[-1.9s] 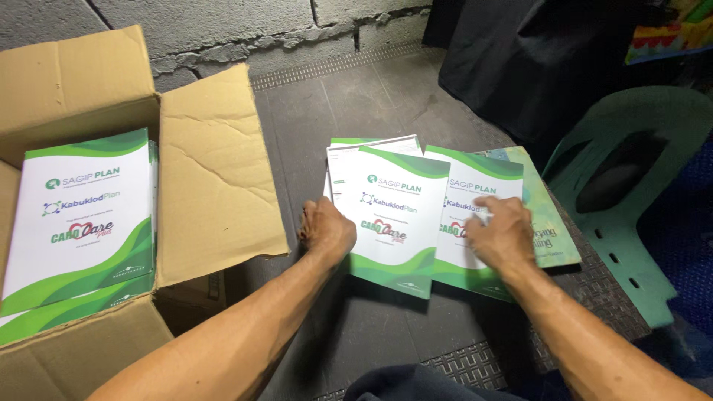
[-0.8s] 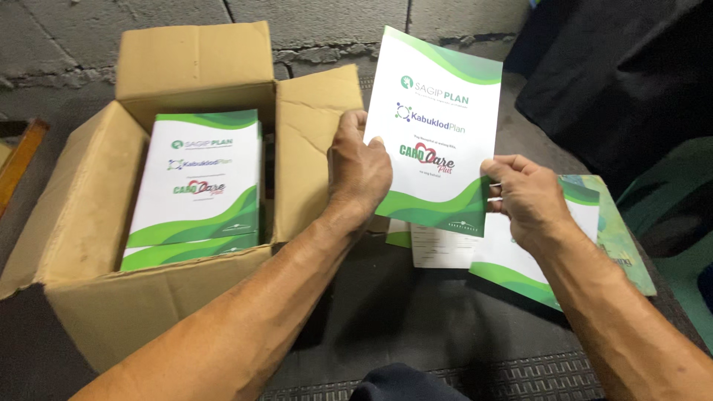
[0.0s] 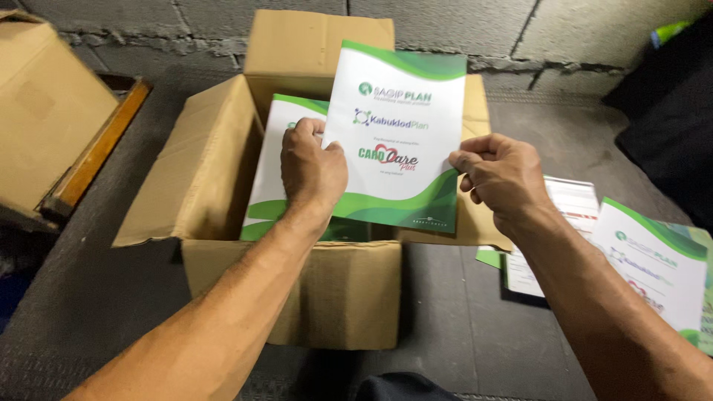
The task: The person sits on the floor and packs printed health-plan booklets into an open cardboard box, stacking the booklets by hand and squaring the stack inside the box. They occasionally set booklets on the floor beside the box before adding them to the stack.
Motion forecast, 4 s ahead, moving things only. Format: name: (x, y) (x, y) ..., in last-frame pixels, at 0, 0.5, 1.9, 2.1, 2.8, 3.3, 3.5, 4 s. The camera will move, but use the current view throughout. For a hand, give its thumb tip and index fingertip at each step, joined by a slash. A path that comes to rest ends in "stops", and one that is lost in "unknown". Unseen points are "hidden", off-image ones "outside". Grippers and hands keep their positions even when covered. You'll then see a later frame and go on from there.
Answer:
green and white Sagip Plan booklet: (394, 136) (330, 158) (322, 162) (311, 162) stops
green and white Sagip Plan booklet: (646, 270) (646, 270) (646, 270) (646, 270) (646, 270) (646, 270) (646, 270) (620, 279)
left hand: (333, 145)/(324, 131) (282, 169)/(277, 161) (284, 176)/(268, 164) (285, 165)/(266, 150) (423, 156)/(417, 146) (558, 197)/(547, 186) (583, 232)/(568, 218) (574, 274)/(554, 268)
right hand: (455, 156)/(459, 153) (383, 171)/(383, 166) (362, 185)/(376, 160) (379, 172)/(390, 147) (513, 194)/(517, 178) (603, 244)/(615, 226) (628, 273)/(645, 252) (629, 303)/(664, 283)

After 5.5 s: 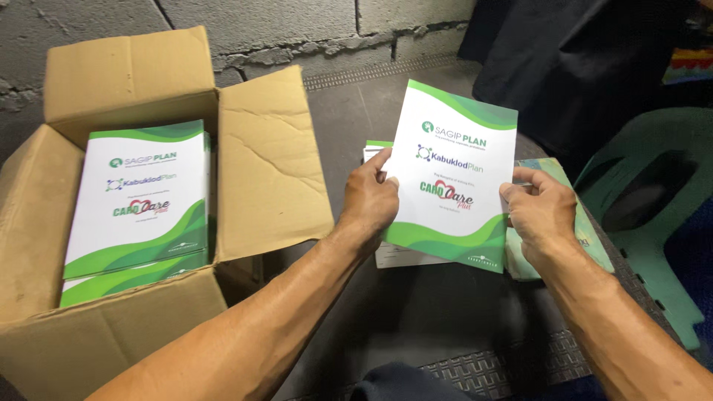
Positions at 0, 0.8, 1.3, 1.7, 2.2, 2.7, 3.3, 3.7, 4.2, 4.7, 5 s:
green and white Sagip Plan booklet: (451, 176) (337, 137) (250, 149) (175, 158) (141, 182) (148, 186) (144, 186) (134, 196) stops
left hand: (394, 182)/(396, 150) (272, 152)/(269, 123) (184, 162)/(188, 140) (114, 182)/(118, 160) (99, 209)/(100, 193) (112, 215)/(112, 196) (107, 219)/(107, 198) (108, 203)/(90, 188) (150, 171)/(156, 157) (357, 194)/(358, 184) (405, 235)/(396, 227)
right hand: (504, 187)/(512, 174) (396, 147)/(413, 128) (312, 144)/(326, 128) (234, 151)/(248, 128) (180, 188)/(200, 166) (182, 205)/(205, 169) (179, 222)/(204, 173) (160, 201)/(193, 160) (227, 165)/(242, 147) (385, 180)/(389, 171) (446, 213)/(457, 202)

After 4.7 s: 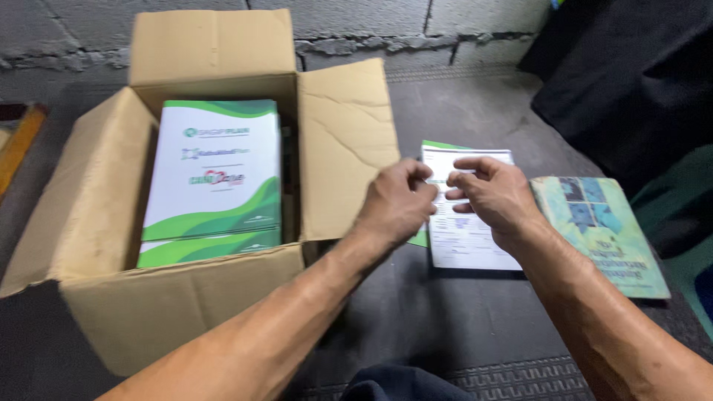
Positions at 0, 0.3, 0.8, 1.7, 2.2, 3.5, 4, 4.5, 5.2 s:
white printed form: (472, 209) (472, 209) (472, 214) (510, 213) (559, 224) (564, 230) (561, 235) (556, 233) (560, 215)
rubber band: hidden (474, 197) (465, 203) (501, 198) (552, 209) (551, 215) (538, 214) (525, 210) hidden
left hand: (434, 186)/(429, 177) (465, 232)/(451, 223) (427, 239)/(424, 237) (461, 239)/(458, 233) (507, 256)/(501, 237) (510, 265)/(504, 263) (500, 265)/(497, 258) (511, 256)/(489, 243) (400, 121)/(404, 127)
right hand: (456, 176)/(454, 168) (502, 215)/(510, 206) (499, 231)/(515, 222) (554, 222)/(545, 213) (608, 237)/(607, 224) (586, 243)/(594, 221) (560, 237)/(563, 228) (541, 223)/(544, 218) (454, 128)/(450, 125)

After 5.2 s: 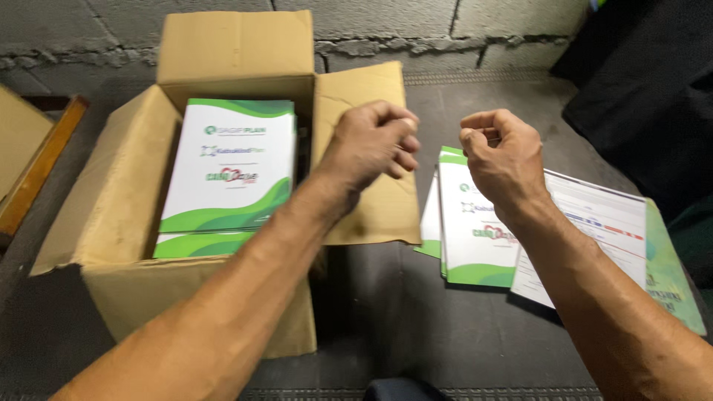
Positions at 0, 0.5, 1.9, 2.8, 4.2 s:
green and white Sagip Plan booklet: (232, 163) (232, 163) (254, 160) (252, 163) (335, 139)
left hand: (409, 123)/(414, 129) (239, 141)/(245, 142) (186, 175)/(202, 165) (202, 169)/(200, 166) (272, 181)/(243, 152)
right hand: (467, 132)/(464, 129) (342, 112)/(343, 110) (300, 93)/(306, 91) (297, 133)/(297, 131) (376, 108)/(385, 95)

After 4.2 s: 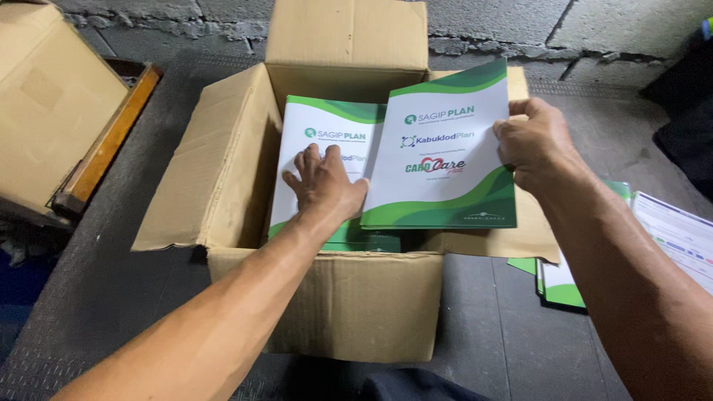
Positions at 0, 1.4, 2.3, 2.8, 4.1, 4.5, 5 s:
green and white Sagip Plan booklet: (332, 160) (288, 142) hidden hidden hidden hidden hidden
green and white Sagip Plan booklet: (441, 150) (350, 166) (340, 179) (340, 169) (339, 170) (341, 172) (335, 168)
stack of green and white booklets: (356, 239) (356, 239) (336, 250) (337, 245) (335, 248) (335, 251) (330, 243)
left hand: (363, 186)/(332, 152) (280, 174)/(284, 165) (309, 221)/(301, 209) (298, 257)/(276, 174) (304, 157)/(303, 149) (303, 162)/(304, 140) (290, 144)/(270, 117)
right hand: (490, 122)/(496, 108) (398, 145)/(401, 130) (374, 193)/(384, 205) (369, 210)/(389, 193) (363, 170)/(366, 184) (367, 158)/(370, 173) (370, 154)/(383, 144)

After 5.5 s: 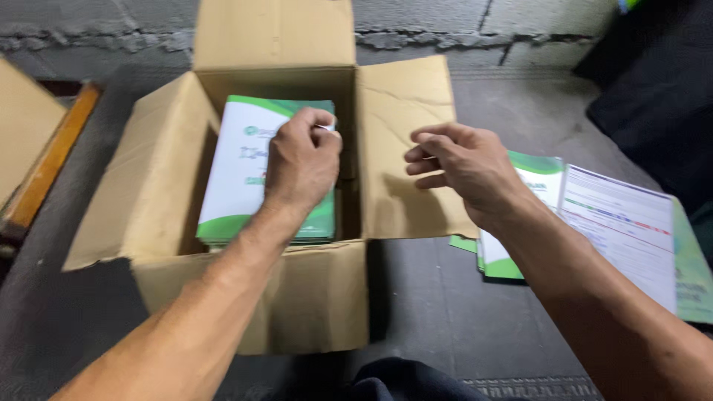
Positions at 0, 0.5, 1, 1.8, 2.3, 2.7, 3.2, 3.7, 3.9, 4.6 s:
white printed form: (618, 232) (618, 232) (610, 253) (586, 262) (578, 274) (564, 287) (539, 265) (532, 265) (530, 265) (476, 249)
rubber band: hidden hidden hidden (557, 233) (547, 188) (572, 198) (625, 227) (662, 240) stops
left hand: (328, 129)/(331, 122) (545, 225)/(542, 228) (549, 279)/(526, 266) (541, 233)/(531, 228) (544, 255)/(538, 244) (531, 267)/(519, 252) (501, 242)/(485, 232) (484, 245)/(469, 235) (481, 246)/(475, 242) (439, 228)/(420, 221)
right hand: (426, 133)/(414, 139) (569, 213)/(562, 206) (570, 233)/(574, 235) (550, 229)/(547, 233) (540, 193)/(535, 198) (562, 195)/(561, 201) (632, 225)/(634, 230) (591, 250)/(584, 255) (571, 259)/(576, 256) (564, 262)/(581, 245)

